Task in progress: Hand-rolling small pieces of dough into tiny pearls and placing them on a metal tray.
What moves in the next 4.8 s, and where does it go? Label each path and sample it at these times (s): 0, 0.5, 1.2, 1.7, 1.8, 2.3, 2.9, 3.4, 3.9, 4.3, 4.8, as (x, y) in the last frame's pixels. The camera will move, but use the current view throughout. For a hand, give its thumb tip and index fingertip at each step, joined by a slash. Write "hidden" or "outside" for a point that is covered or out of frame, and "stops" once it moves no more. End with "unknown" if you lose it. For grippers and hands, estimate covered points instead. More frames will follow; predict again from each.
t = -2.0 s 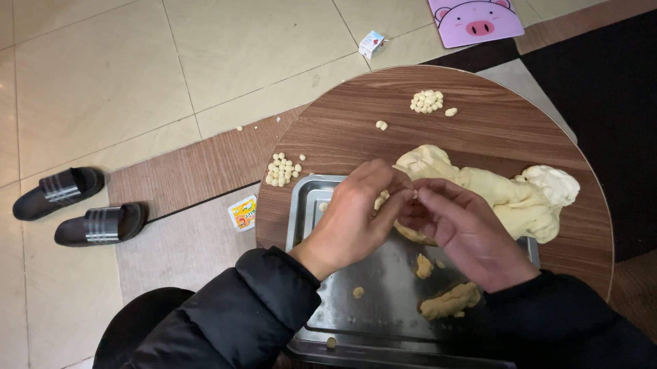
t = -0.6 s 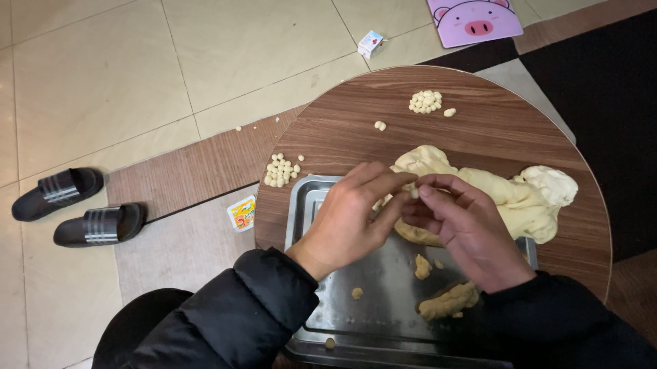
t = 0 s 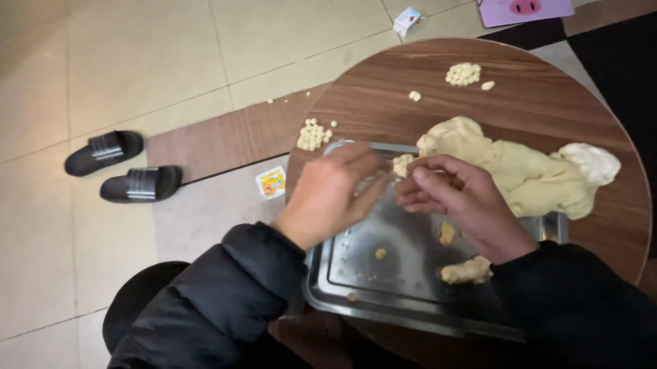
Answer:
tiny dough pearl: (388, 181) (350, 200) (357, 203) (354, 207) (355, 207) (354, 209) (354, 209) hidden hidden hidden hidden
left hand: (387, 181)/(385, 173) (345, 202)/(347, 199) (352, 203)/(355, 203) (352, 200)/(353, 202) (354, 202)/(352, 205) (350, 203)/(352, 201) (359, 167)/(372, 163) (403, 165)/(397, 165) (409, 180)/(427, 172) (408, 182)/(433, 172) (422, 181)/(444, 166)
right hand: (415, 172)/(408, 169) (420, 169)/(412, 172) (422, 165)/(413, 169) (421, 166)/(411, 170) (421, 166)/(411, 170) (420, 166)/(410, 171) (443, 158)/(433, 165) (503, 180)/(501, 170) (444, 192)/(454, 190) (454, 188)/(451, 189) (484, 162)/(473, 157)

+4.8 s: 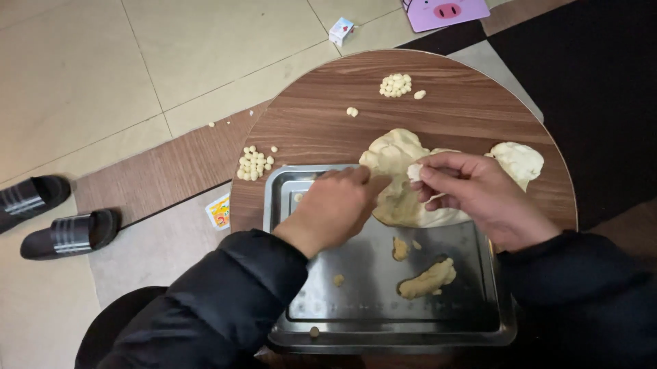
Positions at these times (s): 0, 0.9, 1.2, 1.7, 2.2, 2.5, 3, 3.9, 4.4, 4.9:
tiny dough pearl: (415, 172) (383, 176) (387, 182) (374, 175) (362, 169) (373, 180) (377, 181) (380, 175) stops
left hand: (370, 198)/(389, 180) (385, 184)/(387, 169) (388, 183)/(393, 175) (347, 160)/(354, 148) (357, 170)/(360, 163) (371, 184)/(378, 170) (370, 177)/(377, 170) (375, 181)/(382, 171) (381, 180)/(383, 168) (381, 177)/(379, 168)
right hand: (423, 176)/(413, 170) (389, 185)/(382, 186) (393, 185)/(386, 190) (395, 195)/(403, 194) (387, 183)/(381, 170) (380, 184)/(373, 179) (384, 180)/(374, 181) (387, 174)/(379, 170) stops

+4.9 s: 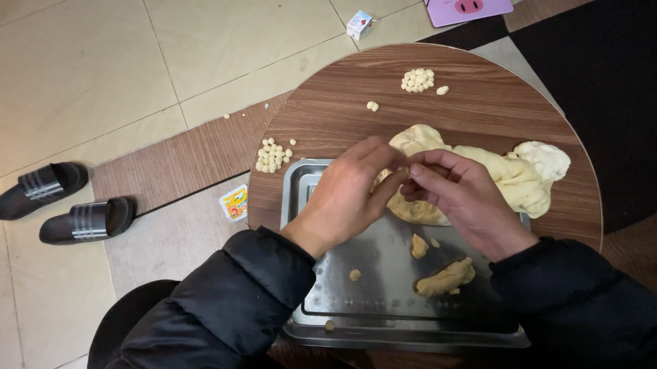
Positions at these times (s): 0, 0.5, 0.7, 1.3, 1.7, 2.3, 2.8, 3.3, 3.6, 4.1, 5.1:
left hand: (406, 173)/(404, 164) (405, 173)/(404, 169) (407, 174)/(407, 168) (408, 170)/(409, 166) (408, 169)/(409, 163) (411, 175)/(411, 158) (407, 172)/(409, 163) (407, 166)/(408, 160) (405, 163)/(415, 159) (407, 164)/(414, 158) (412, 163)/(416, 149)
right hand: (411, 172)/(404, 163) (413, 170)/(406, 165) (415, 168)/(407, 160) (414, 166)/(405, 163) (419, 165)/(408, 161) (416, 167)/(409, 163) (416, 170)/(405, 159) (418, 170)/(409, 159) (419, 169)/(408, 161) (419, 167)/(411, 161) (423, 164)/(413, 158)

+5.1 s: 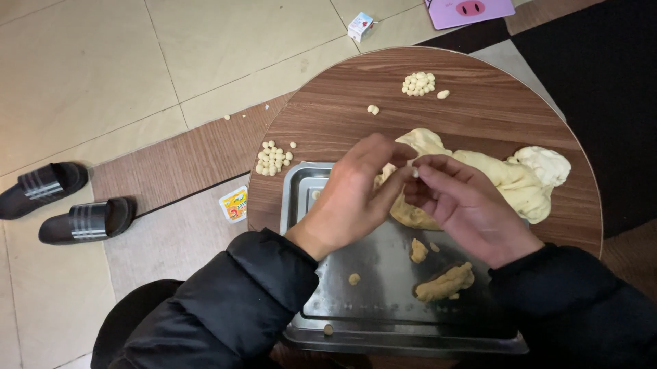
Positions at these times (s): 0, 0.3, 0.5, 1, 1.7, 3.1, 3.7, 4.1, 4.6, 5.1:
tiny dough pearl: (415, 172) (416, 174) (416, 170) (414, 172) (414, 175) (413, 175) (412, 171) (414, 176) (411, 176) (372, 198)
left hand: (411, 169)/(416, 155) (409, 175)/(412, 170) (412, 175)/(413, 164) (410, 175)/(411, 166) (410, 174)/(415, 166) (409, 175)/(414, 167) (411, 175)/(412, 165) (407, 174)/(415, 167) (407, 180)/(408, 172) (367, 205)/(371, 195)
right hand: (422, 169)/(413, 163) (422, 170)/(410, 167) (423, 170)/(412, 162) (420, 171)/(409, 162) (420, 173)/(409, 167) (421, 173)/(411, 167) (424, 165)/(411, 163) (422, 171)/(416, 162) (416, 177)/(409, 163) (384, 198)/(375, 184)

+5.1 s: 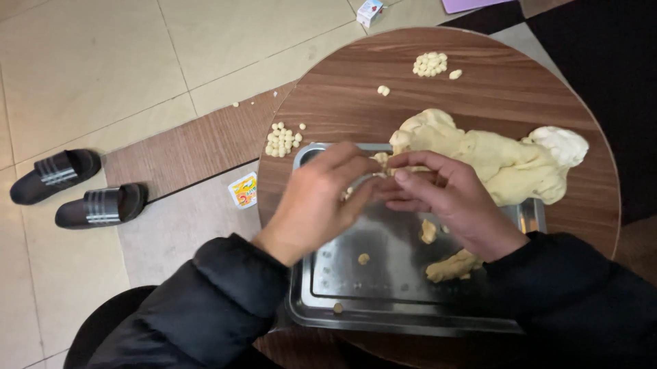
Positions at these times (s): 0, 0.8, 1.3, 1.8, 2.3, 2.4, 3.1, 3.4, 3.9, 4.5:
tiny dough pearl: (383, 174) (330, 212) (331, 213) (331, 213) (329, 209) (333, 211) hidden hidden hidden hidden
small pinch of dough: hidden hidden hidden hidden hidden hidden hidden hidden (415, 192) (425, 161)
left hand: (377, 181)/(381, 172) (323, 212)/(331, 206) (322, 209)/(326, 212) (323, 211)/(327, 212) (324, 213)/(328, 208) (321, 213)/(328, 206) (394, 168)/(402, 166) (390, 171)/(403, 165) (388, 175)/(399, 169) (427, 166)/(436, 151)
right hand: (395, 175)/(386, 162) (403, 173)/(390, 171) (403, 173)/(390, 171) (404, 171)/(392, 170) (405, 170)/(393, 171) (408, 169)/(395, 169) (447, 181)/(445, 165) (437, 195)/(433, 189) (413, 190)/(408, 194) (429, 166)/(422, 160)

